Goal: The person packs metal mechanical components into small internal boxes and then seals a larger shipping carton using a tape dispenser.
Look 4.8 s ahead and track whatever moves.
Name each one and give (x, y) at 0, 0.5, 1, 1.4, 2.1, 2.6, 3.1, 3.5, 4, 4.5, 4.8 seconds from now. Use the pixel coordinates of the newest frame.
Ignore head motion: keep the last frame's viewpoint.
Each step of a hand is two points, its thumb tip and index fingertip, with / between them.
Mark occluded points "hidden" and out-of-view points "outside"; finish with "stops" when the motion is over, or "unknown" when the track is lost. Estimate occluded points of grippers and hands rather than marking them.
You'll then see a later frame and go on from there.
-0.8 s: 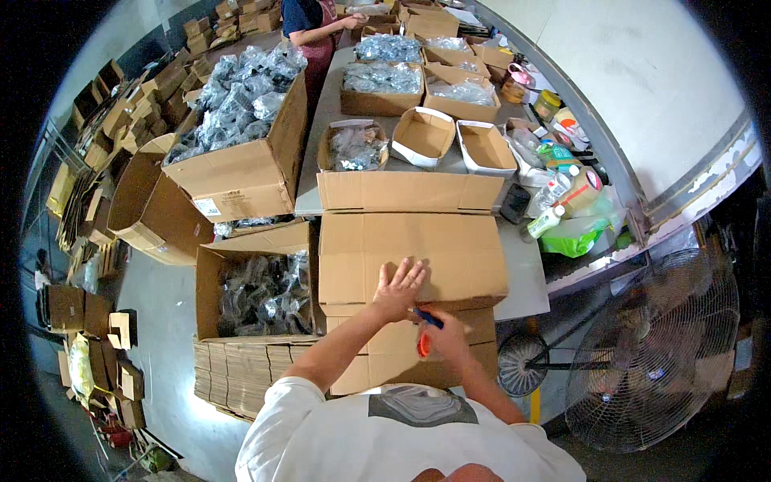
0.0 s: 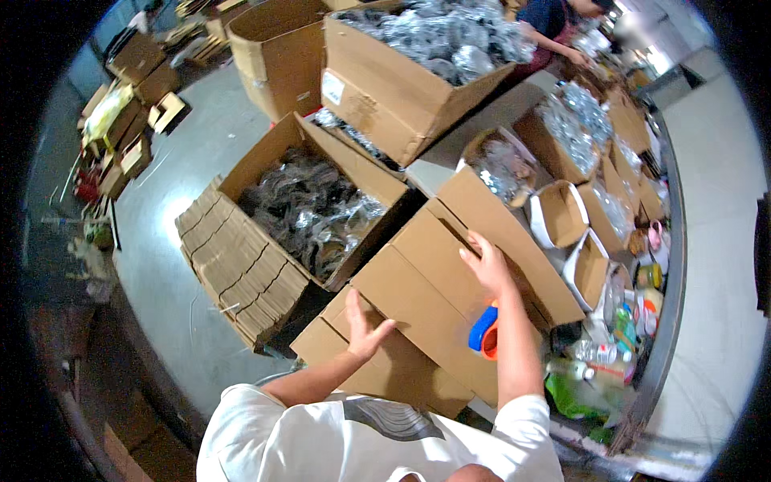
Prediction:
blue and orange tape dispenser: (485, 331) (485, 331) (485, 331) (485, 331) (415, 313) (428, 324) (442, 333) (438, 324) (461, 352) (487, 385) (487, 385)
brown shipping carton: (443, 308) (439, 325) (440, 332) (441, 331) (446, 344) (450, 347) (449, 346) (451, 340) (461, 346) (461, 362) (466, 371)
left hand: (398, 327)/(371, 294) (381, 321)/(380, 323) (421, 309)/(403, 293) (417, 299)/(398, 267) (390, 272)/(409, 287) (412, 287)/(410, 293) (399, 279)/(397, 290) (401, 292)/(397, 286) (407, 303)/(400, 303) (431, 272)/(415, 267) (485, 332)/(476, 327)
right hand: (464, 251)/(473, 235) (426, 254)/(430, 251) (413, 268)/(423, 271) (423, 251)/(431, 251) (428, 337)/(443, 314) (444, 346)/(449, 313) (458, 355)/(454, 326) (453, 346)/(447, 316) (459, 371)/(451, 339) (502, 377)/(512, 371) (496, 365)/(498, 363)

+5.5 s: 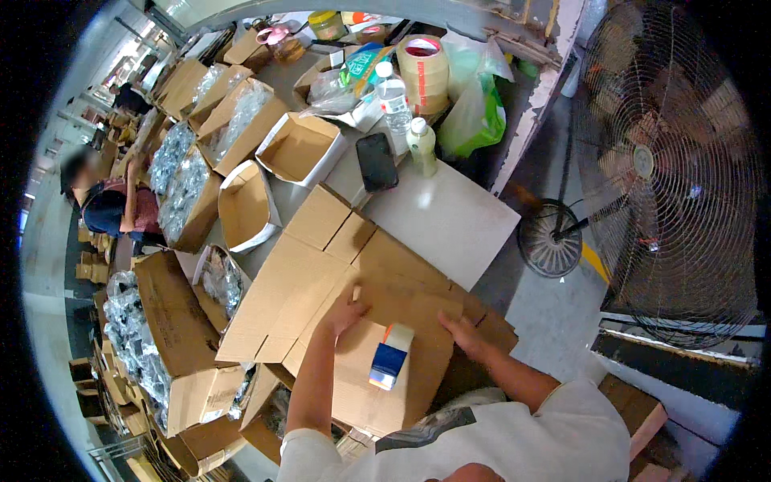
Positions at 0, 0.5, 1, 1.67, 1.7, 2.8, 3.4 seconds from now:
blue and orange tape dispenser: (390, 357) (390, 357) (390, 357) (414, 275) (412, 279) (474, 252) (474, 252)
brown shipping carton: (388, 355) (390, 373) (389, 385) (389, 376) (388, 373) (390, 392) (596, 450)
left hand: (372, 283)/(365, 282) (418, 337)/(412, 326) (399, 327)/(387, 315) (393, 319)/(390, 325) (396, 320)/(395, 323) (321, 402)/(323, 379) (544, 408)/(549, 383)
right hand: (438, 324)/(442, 313) (443, 319)/(454, 288) (425, 335)/(429, 331) (423, 272)/(425, 255) (419, 278)/(421, 261) (444, 327)/(432, 324) (598, 472)/(601, 447)

